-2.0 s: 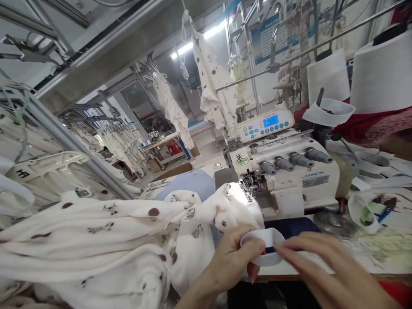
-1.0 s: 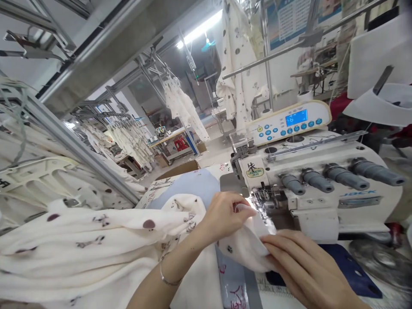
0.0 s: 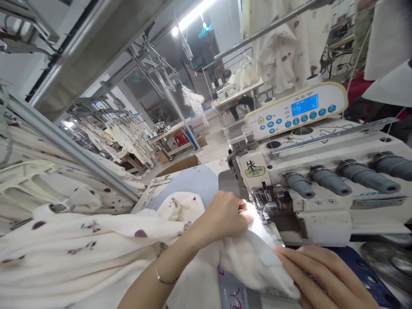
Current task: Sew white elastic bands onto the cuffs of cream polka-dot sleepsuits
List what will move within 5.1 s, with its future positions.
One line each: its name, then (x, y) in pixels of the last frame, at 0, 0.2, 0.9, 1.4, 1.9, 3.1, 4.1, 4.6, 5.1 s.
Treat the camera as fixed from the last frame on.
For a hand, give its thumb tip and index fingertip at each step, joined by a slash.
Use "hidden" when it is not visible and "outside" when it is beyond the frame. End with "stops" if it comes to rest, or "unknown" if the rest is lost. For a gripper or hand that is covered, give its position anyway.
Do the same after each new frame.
cream polka-dot sleepsuit: (122, 256) (119, 256) (120, 246) (91, 268) (89, 286) (106, 261) (101, 271) (112, 264) (97, 276)
white elastic band loop: (263, 238) (262, 230) (257, 226) (258, 227) (269, 237) (263, 232) (274, 251) (265, 225) (268, 233)
left hand: (246, 220)/(233, 219) (240, 214)/(233, 207) (246, 202)/(240, 204) (225, 283)/(246, 303) (249, 236)/(256, 240) (244, 245)/(251, 228) (242, 255)/(252, 248) (238, 241)/(248, 233) (270, 282)/(259, 270)

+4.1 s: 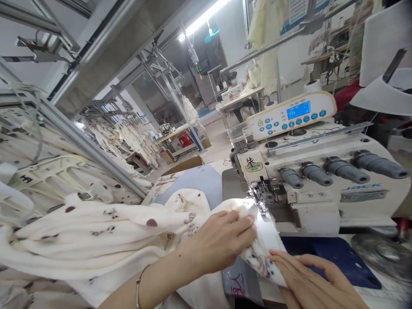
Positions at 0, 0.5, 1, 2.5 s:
cream polka-dot sleepsuit: (126, 243) (135, 236) (126, 243) (132, 234)
white elastic band loop: (269, 234) (262, 211) (264, 216) (261, 216)
left hand: (242, 237)/(251, 232) (238, 223)/(247, 218) (263, 251)/(254, 242) (253, 236)/(248, 222)
right hand: (283, 276)/(268, 262) (273, 241)/(263, 229) (275, 244)/(265, 229) (284, 242)/(264, 234)

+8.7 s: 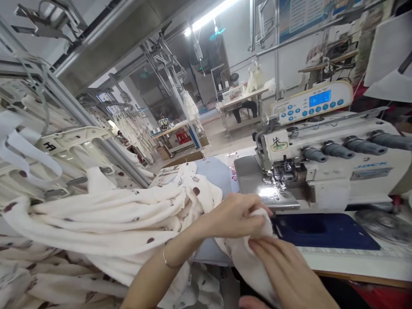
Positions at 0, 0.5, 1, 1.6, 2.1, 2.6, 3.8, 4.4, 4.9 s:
cream polka-dot sleepsuit: (142, 221) (159, 215) (171, 198) (180, 203) (204, 197) (163, 213) (190, 198) (180, 201) (175, 204)
white elastic band loop: hidden hidden hidden outside outside (309, 212) (292, 195) (289, 199) (283, 192)
left hand: (257, 219)/(251, 219) (255, 196)/(257, 200) (263, 172)/(262, 171) (266, 212)/(290, 202) (331, 224)/(347, 206) (301, 205)/(304, 214) (279, 185)/(281, 188) (275, 186)/(270, 192) (267, 181)/(260, 183)
right hand: (257, 281)/(256, 258) (302, 253)/(283, 244) (301, 226)/(281, 214) unknown

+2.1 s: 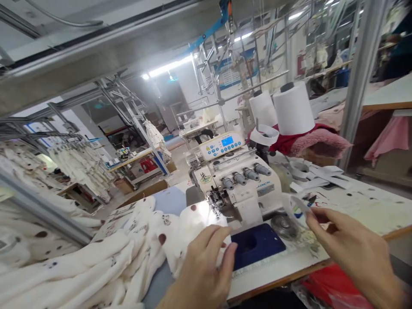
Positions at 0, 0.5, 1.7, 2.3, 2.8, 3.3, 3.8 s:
cream polka-dot sleepsuit: (122, 257) (69, 295) (120, 256) (107, 265) (103, 269) (86, 268) (82, 275)
white elastic band loop: (296, 210) (217, 242) (218, 224) (217, 227) (213, 221) (209, 218) (211, 218)
left hand: (232, 248)/(237, 230) (217, 235)/(222, 242) (213, 214)/(216, 216) (212, 215)/(208, 222) (207, 211)/(201, 215) (199, 221)/(204, 215) (219, 258)/(223, 260)
right hand: (308, 214)/(312, 214) (251, 267)/(227, 257) unknown

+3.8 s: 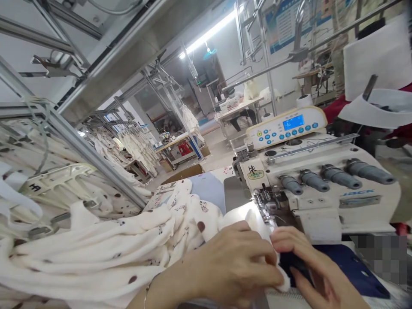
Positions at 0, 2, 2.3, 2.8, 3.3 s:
cream polka-dot sleepsuit: (135, 245) (141, 245) (149, 236) (140, 248) (147, 237)
white elastic band loop: (263, 225) (274, 237) (265, 217) (274, 234) (270, 227)
left hand: (273, 278)/(278, 281) (258, 267)/(265, 250) (247, 231)/(248, 227) (254, 268)/(258, 246) (255, 264)/(258, 242)

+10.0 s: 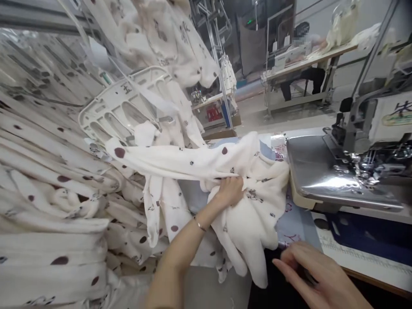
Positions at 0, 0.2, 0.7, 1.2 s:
cream polka-dot sleepsuit: (216, 176) (213, 170) (213, 166) (215, 169)
left hand: (246, 189)/(240, 182) (240, 163)/(236, 158) (245, 177)/(244, 168) (217, 200)/(225, 189)
right hand: (285, 265)/(293, 271) (275, 256)/(272, 239) (274, 213)/(267, 197) (257, 191)/(256, 188)

